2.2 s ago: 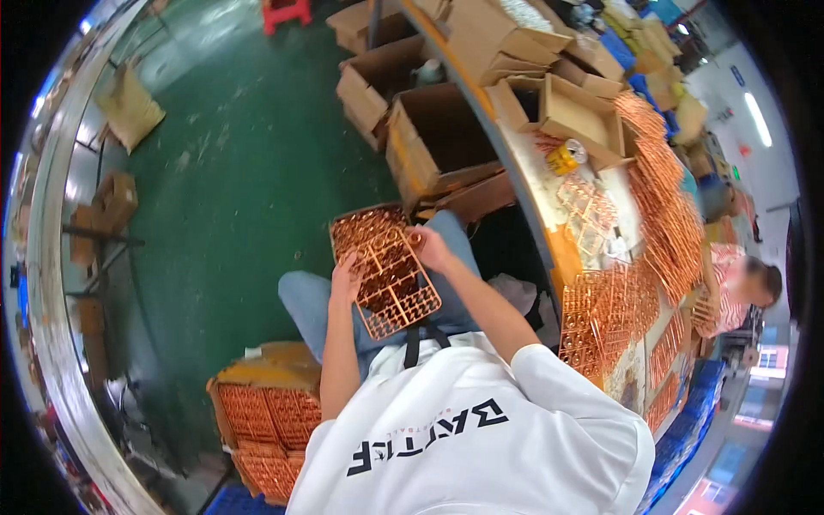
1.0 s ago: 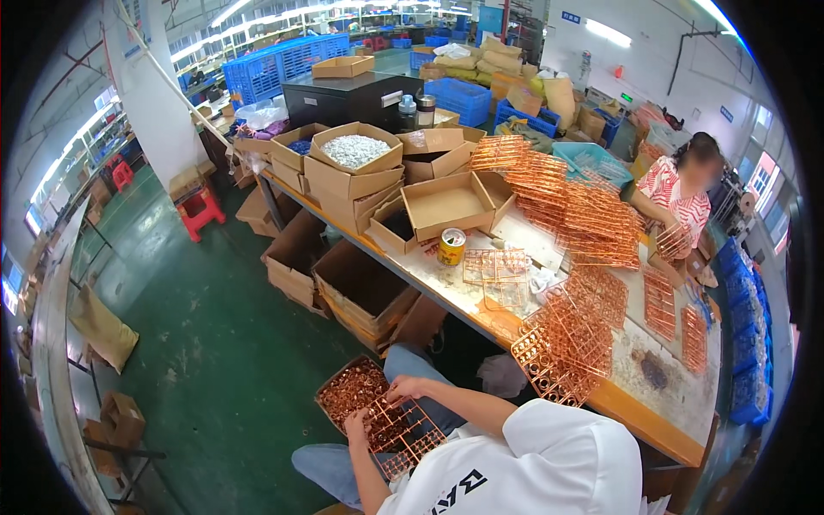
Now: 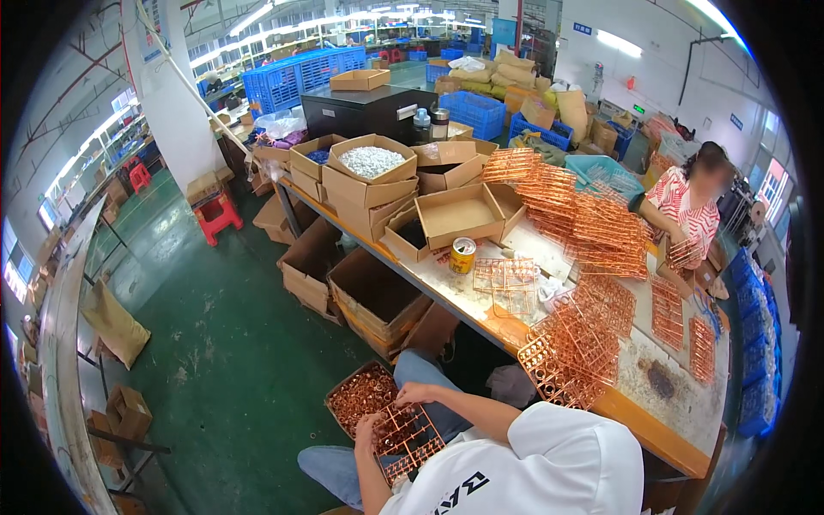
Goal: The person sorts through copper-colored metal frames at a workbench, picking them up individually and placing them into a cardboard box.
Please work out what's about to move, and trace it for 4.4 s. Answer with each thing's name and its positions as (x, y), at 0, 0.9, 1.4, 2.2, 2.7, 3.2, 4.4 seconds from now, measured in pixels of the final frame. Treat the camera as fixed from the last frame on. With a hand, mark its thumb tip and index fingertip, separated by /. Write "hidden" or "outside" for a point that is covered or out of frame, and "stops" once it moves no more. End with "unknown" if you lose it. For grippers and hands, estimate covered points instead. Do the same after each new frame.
copper-colored grid frame: (404, 442) (407, 436) (406, 439) (405, 432) (386, 418) (378, 421) (345, 440)
left hand: (378, 415)/(378, 417) (372, 414)/(369, 420) (375, 416)/(378, 419) (358, 410)/(366, 417) (337, 413)/(350, 416) (339, 414)/(352, 411) (332, 423)/(338, 415)
right hand: (393, 406)/(397, 408) (394, 400)/(393, 402) (392, 399)/(393, 402) (393, 390)/(391, 397) (399, 380)/(389, 388) (399, 379)/(389, 389) (401, 382)/(397, 389)

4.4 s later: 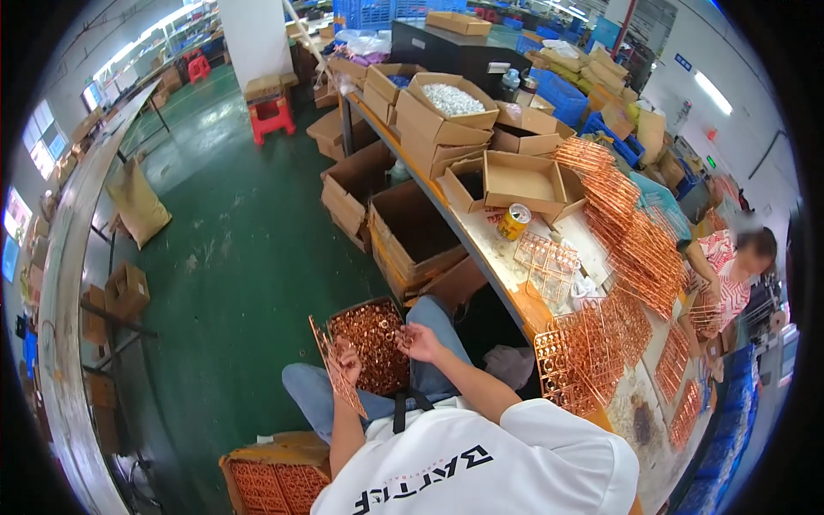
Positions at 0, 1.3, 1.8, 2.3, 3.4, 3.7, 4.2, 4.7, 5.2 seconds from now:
copper-colored grid frame: (336, 366) (377, 362) (400, 367) (398, 366) (390, 358) (390, 348) (409, 319) (643, 240) (642, 254)
left hand: (330, 344)/(338, 338) (335, 345)/(342, 356) (350, 338)/(362, 348) (350, 332)/(362, 332) (354, 314)/(355, 319) (348, 313)/(344, 317) (385, 324)/(390, 323) (292, 370)/(279, 355) (290, 382)/(277, 374)
right hand: (411, 325)/(405, 331) (393, 298)/(392, 313) (405, 342)/(400, 345) (411, 340)/(407, 343) (415, 339)/(409, 340) (424, 335)/(419, 336) (446, 348)/(441, 340) (664, 245)/(664, 245) (605, 345)/(621, 341)

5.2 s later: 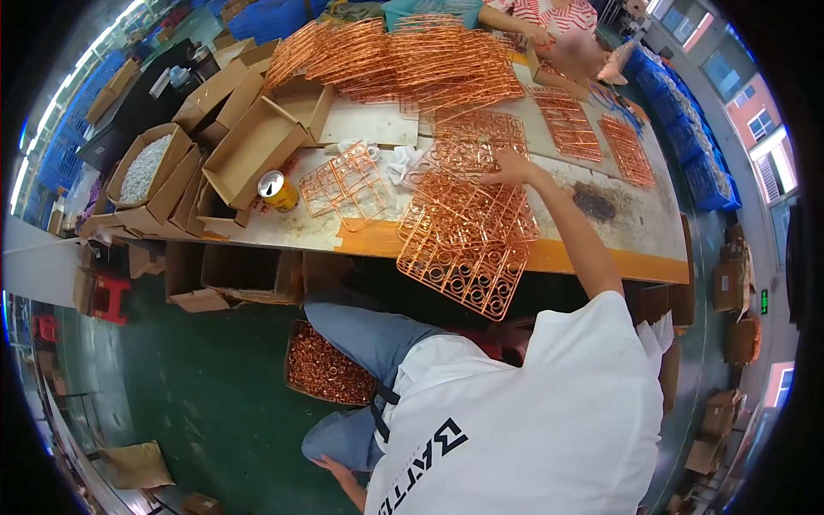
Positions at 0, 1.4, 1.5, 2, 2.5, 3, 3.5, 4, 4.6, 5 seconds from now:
copper-colored grid frame with rings: (474, 148) (499, 191) (477, 194) (280, 394) (287, 402) (314, 396) (328, 385) (323, 383) stops
left hand: (319, 456)/(308, 459) (342, 393)/(336, 384) (341, 387)/(337, 377) (287, 406)/(279, 388) (292, 405)/(288, 404) (315, 402)/(309, 400) (324, 399)/(318, 395) (306, 397)/(308, 396) (330, 394)/(325, 390) (322, 391)/(322, 392)
right hand: (485, 179)/(498, 159) (509, 164)/(513, 163) (493, 174)/(501, 170) (339, 426)/(326, 426) (289, 372)/(285, 377) (312, 377)/(315, 377) (330, 363)/(330, 367) (340, 373)/(340, 375) (335, 370)/(339, 368) (337, 367)/(341, 367)

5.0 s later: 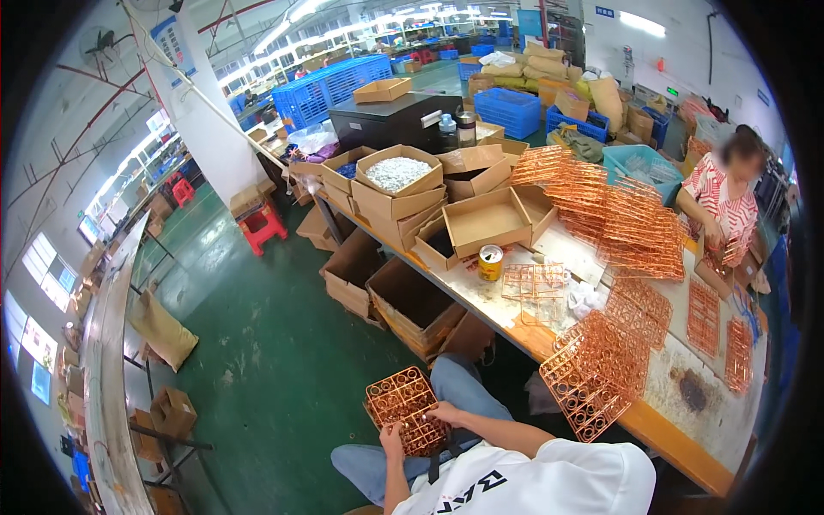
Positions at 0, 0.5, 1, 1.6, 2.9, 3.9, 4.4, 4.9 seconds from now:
copper-colored grid frame with rings: (408, 412) (409, 415) (406, 411) (406, 419) (411, 417) (415, 431) stops

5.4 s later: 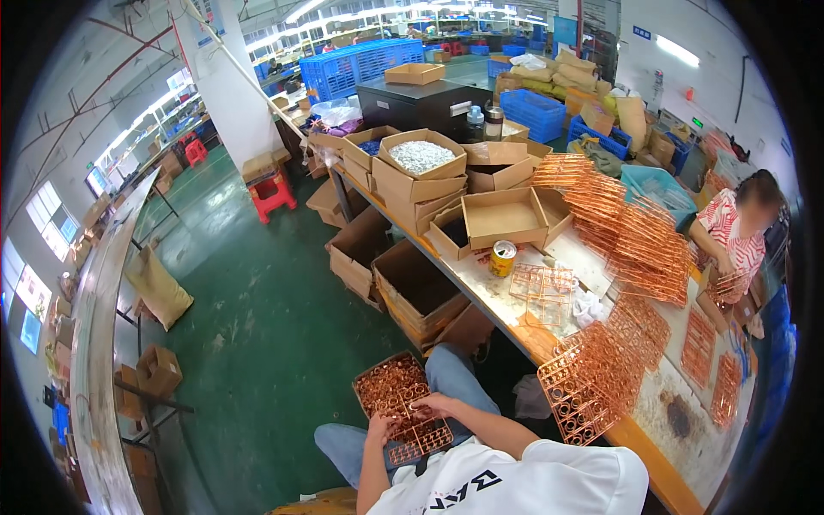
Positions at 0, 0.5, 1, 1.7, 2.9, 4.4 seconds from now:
left hand: (394, 417)/(392, 410) (386, 412)/(390, 413) (379, 408)/(386, 412) (378, 417)/(384, 418) (369, 410)/(376, 409) (370, 390)/(382, 394)
right hand: (412, 403)/(412, 409) (415, 401)/(413, 403) (419, 381)/(413, 394) (422, 382)/(417, 397) (396, 357)/(399, 360) (424, 384)/(419, 388)

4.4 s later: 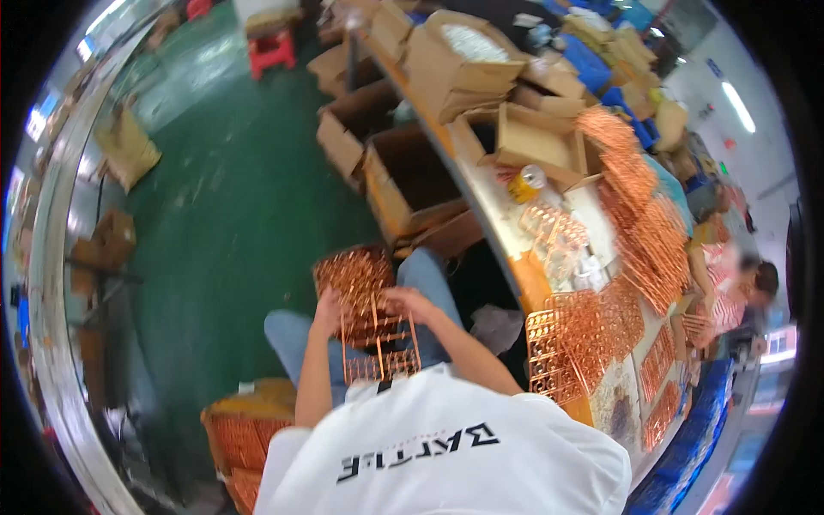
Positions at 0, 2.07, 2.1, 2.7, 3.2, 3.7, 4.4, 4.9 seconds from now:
copper-colored grid frame with rings: (379, 335) (371, 317) (370, 316) (355, 304) (347, 284) (365, 270) (648, 253) hidden
left hand: (329, 287)/(339, 292) (335, 280)/(337, 285) (335, 280)/(336, 284) (331, 278)/(321, 271) (319, 299)/(327, 298) (344, 295)/(350, 290) (378, 324)/(381, 323) (378, 329)/(385, 326)
right hand: (389, 293)/(383, 295) (369, 270)/(365, 267) (368, 269)/(364, 266) (366, 255)/(355, 260) (370, 295)/(362, 293) (402, 309)/(404, 299) (664, 370)/(669, 371) (614, 323)/(638, 309)

